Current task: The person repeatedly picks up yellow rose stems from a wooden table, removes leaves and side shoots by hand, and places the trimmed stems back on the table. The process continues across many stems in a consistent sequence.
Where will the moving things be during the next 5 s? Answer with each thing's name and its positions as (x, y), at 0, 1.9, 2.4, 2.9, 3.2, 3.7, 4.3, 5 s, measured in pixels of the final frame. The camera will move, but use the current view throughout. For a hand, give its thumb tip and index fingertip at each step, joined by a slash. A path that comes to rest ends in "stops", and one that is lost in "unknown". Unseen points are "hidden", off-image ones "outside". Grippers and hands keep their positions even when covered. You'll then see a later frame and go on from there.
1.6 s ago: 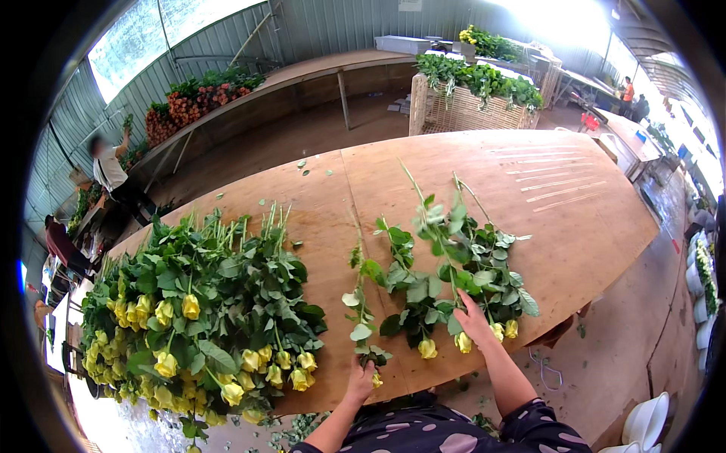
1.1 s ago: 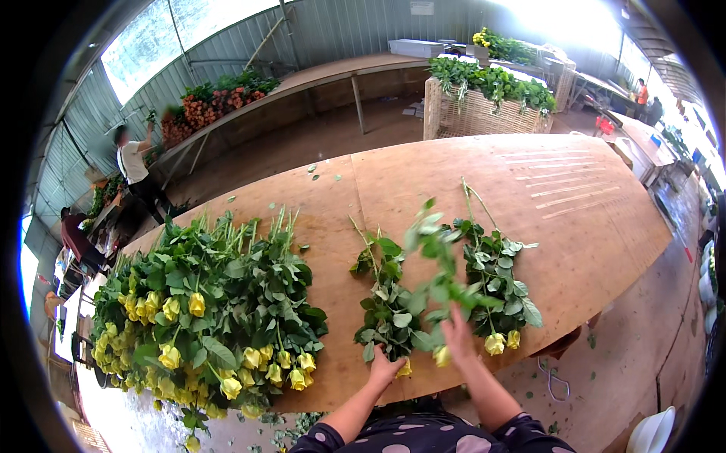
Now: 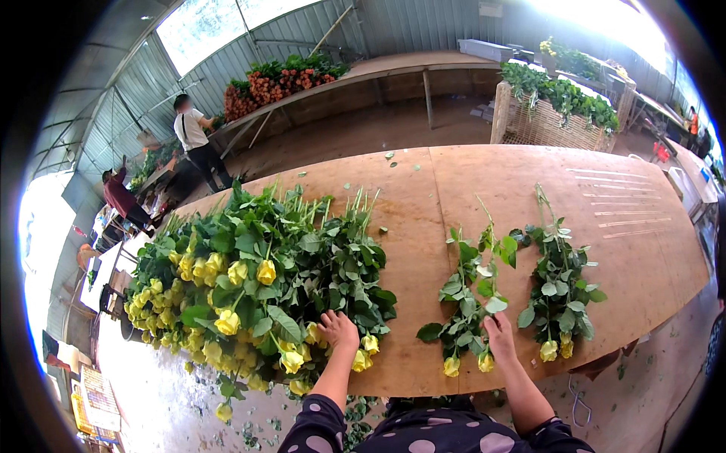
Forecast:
leafy yellow rose stem: (489, 277) (515, 287) (515, 287) hidden hidden hidden hidden hidden
long yellow rose stem with large bloom: hidden (401, 295) (419, 284) (504, 272) (501, 290) (546, 263) (551, 274) (555, 275)
pair of short yellow rose stems: (357, 283) (432, 294) (424, 306) (426, 302) (419, 300) stops
long yellow rose stem: hidden hidden hidden hidden hidden hidden (373, 269) (351, 276)
left hand: (343, 321)/(339, 320) (395, 355)/(379, 343) (420, 365)/(416, 350) (415, 361)/(407, 356) (389, 355)/(382, 347) (508, 340)/(514, 329) (478, 316)/(479, 306) (375, 331)/(358, 325)
right hand: (485, 319)/(483, 311) (435, 347)/(443, 323) (401, 333)/(404, 324) (507, 328)/(506, 320) (500, 347)/(503, 336) (556, 321)/(561, 299) (575, 325)/(576, 298) (383, 310)/(380, 316)

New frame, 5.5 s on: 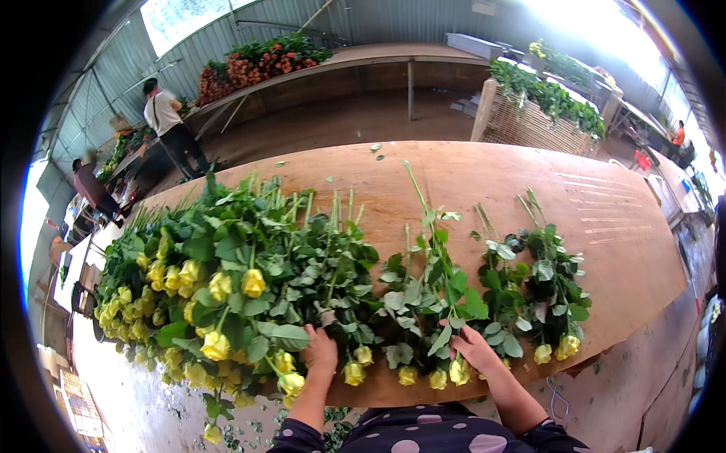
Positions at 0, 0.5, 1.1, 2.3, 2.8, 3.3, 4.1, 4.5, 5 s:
long yellow rose stem: (442, 277) (508, 289) stops
yellow rose stem with pale leaves: hidden hidden (336, 288) (361, 283) (419, 298) (429, 300) stops
left hand: (332, 341)/(321, 333) (335, 340)/(323, 341) (319, 341)/(306, 334) (325, 343)/(317, 332) (325, 349)/(308, 336) (321, 346)/(302, 330) (310, 344)/(304, 335) (325, 335)/(322, 331) (264, 290)/(258, 261)
right hand: (450, 337)/(443, 325) (513, 334)/(506, 331) (421, 335)/(415, 324) (337, 317)/(339, 320) (430, 358)/(433, 349) (388, 338)/(384, 329) (439, 337)/(442, 326) (342, 328)/(340, 326) (334, 346)/(334, 337)

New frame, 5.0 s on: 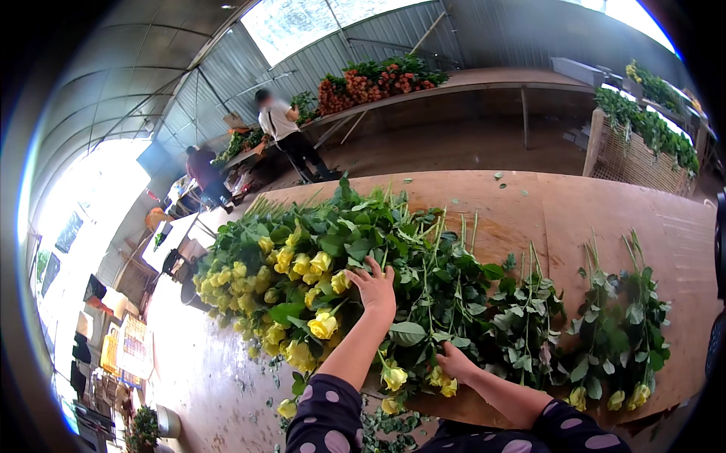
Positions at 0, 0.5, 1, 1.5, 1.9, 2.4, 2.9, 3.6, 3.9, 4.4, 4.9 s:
handful of long yellow roses: (365, 247) (361, 236) (371, 231) (511, 322) (513, 321) (575, 304) (587, 334) (590, 338) (598, 329) stops
yellow rose stem: hidden hidden hidden hidden hidden hidden (436, 308) (436, 308) (436, 308) (438, 308) (470, 297)
left hand: (386, 292)/(385, 266) (367, 280)/(350, 266) (348, 305)/(349, 295) (498, 389)/(489, 377) (485, 384)/(482, 373) (550, 388)/(550, 369) (560, 398)/(560, 385) (568, 400)/(565, 391) (498, 356)/(490, 347) (437, 348)/(437, 338) (349, 334)/(343, 326)
right hand: (436, 355)/(437, 348) (445, 356)/(445, 350) (458, 345)/(455, 333) (510, 367)/(504, 368) (506, 375)/(509, 365) (571, 376)/(572, 370) (581, 384)/(581, 382) (594, 385)/(593, 386) (605, 370)/(609, 360) (461, 340)/(455, 348) (465, 326)/(458, 333)

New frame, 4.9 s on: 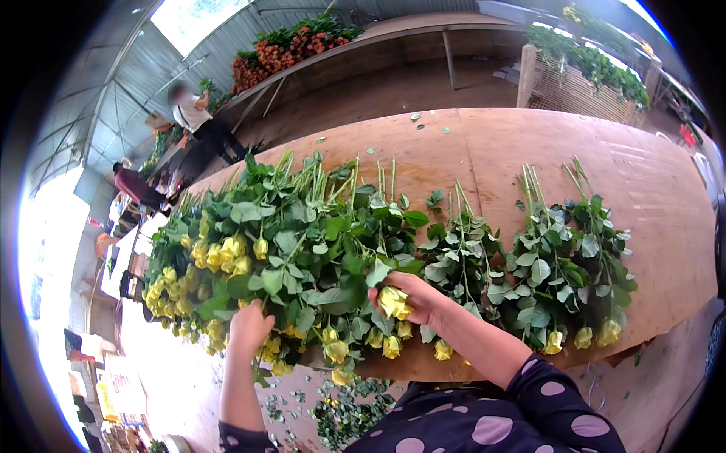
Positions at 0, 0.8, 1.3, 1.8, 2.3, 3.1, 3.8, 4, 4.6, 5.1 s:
small bunch of yellow roses: (599, 255) (599, 255) (599, 255) (599, 255) (599, 255) (599, 255) (599, 255) (599, 255) (603, 254) (619, 246)
yellow rose stem: (380, 255) (493, 289) (552, 264) (561, 265) hidden hidden hidden hidden hidden hidden
yellow rose stem with broad leaves: (276, 272) (438, 267) (447, 267) (479, 254) (543, 271) (547, 272) (547, 272) hidden hidden hidden
long yellow rose stem: hidden hidden hidden hidden hidden (439, 242) (474, 248) (557, 224) (544, 260) (544, 260)
handful of yellow roses: hidden hidden hidden hidden hidden hidden (375, 269) (372, 262) (391, 266) (386, 275)
left hand: (269, 318)/(263, 310) (437, 332)/(440, 323) (435, 326)/(437, 324) (415, 326)/(405, 312) (406, 333)/(398, 326) (411, 280)/(394, 271) (384, 325)/(368, 311) (375, 321)/(362, 309) (394, 328)/(384, 310) (362, 337)/(385, 325)
right hand: (379, 288)/(372, 297) (484, 329)/(477, 326) (558, 314)/(552, 314) (499, 300)/(494, 286) (549, 318)/(552, 302) (444, 311)/(442, 304) (503, 318)/(503, 295) (577, 308)/(583, 278) (589, 302)/(592, 277) (605, 276)/(612, 261)

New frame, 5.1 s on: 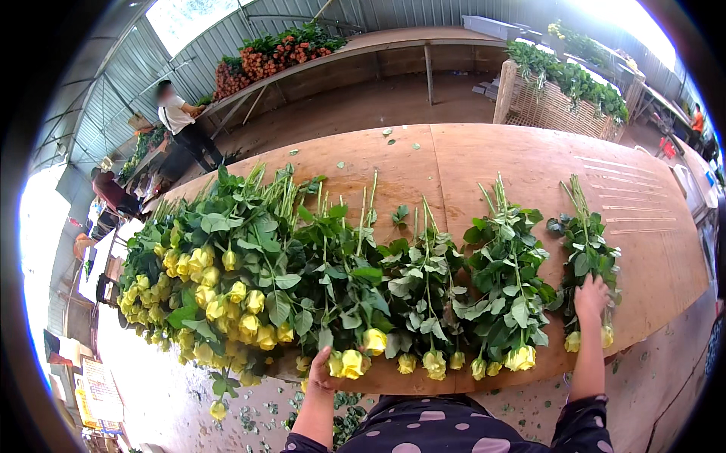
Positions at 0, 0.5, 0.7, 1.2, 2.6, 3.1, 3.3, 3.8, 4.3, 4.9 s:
handful of yellow roses: (349, 289) (393, 279) (399, 293) (398, 290) (397, 285) (422, 277) (432, 280) (425, 282) stops
pair of long yellow rose stems: hidden (350, 301) (355, 300) (346, 293) hidden (365, 289) (363, 283) (370, 278) (503, 224) (565, 260)
yellow rose stem: hidden hidden hidden hidden hidden hidden hidden hidden (352, 271) (366, 279)
left hand: (326, 350)/(348, 338) (355, 359)/(365, 355) (372, 360)/(371, 344) (355, 351)/(346, 335) (392, 346)/(396, 337) (368, 357)/(373, 357) (360, 356)/(370, 357) (385, 360)/(379, 359) (363, 353)/(344, 338) (350, 358)/(361, 359)
right hand: (575, 290)/(582, 275) (404, 308)/(393, 298) (407, 348)/(397, 329) (407, 345)/(403, 323) (397, 346)/(395, 324) (421, 340)/(420, 330) (424, 339)/(433, 327) (372, 332)/(391, 312) (522, 307)/(526, 275) (556, 302)/(568, 281)

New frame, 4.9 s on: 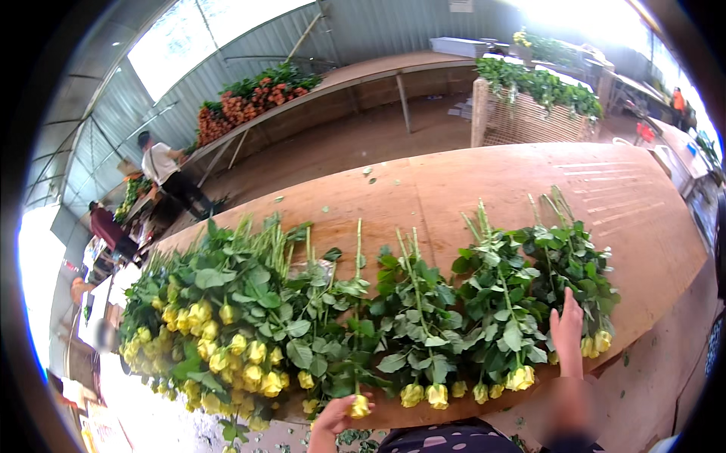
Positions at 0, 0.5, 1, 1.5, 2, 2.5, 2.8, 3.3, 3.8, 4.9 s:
yellow rose stem: (358, 323) (385, 310) (580, 277) (574, 284) hidden hidden hidden hidden hidden hidden
yellow rose stem with broad leaves: hidden hidden (298, 332) (261, 344) (315, 339) (314, 339) (322, 336) (436, 317) (413, 324) hidden
handful of leafy yellow roses: hidden hidden hidden hidden hidden (205, 293) (205, 293) (214, 274) (226, 285) (368, 331)
left hand: (352, 398)/(364, 398) (333, 378)/(313, 375) (326, 367)/(311, 371) (264, 387)/(285, 377) (325, 401)/(336, 400) (365, 407)/(357, 401) (253, 316)/(234, 305) (215, 315)/(205, 301) (256, 356)/(248, 341) (240, 319)/(237, 308)
right hand: (548, 317)/(558, 295) (410, 362)/(404, 352) (594, 317)/(597, 304) (351, 379)/(344, 378) (347, 393)/(341, 381) (350, 391)/(357, 383) (347, 384)/(355, 386) (480, 359)/(473, 359) (410, 371)/(406, 373) (414, 368)/(409, 349)

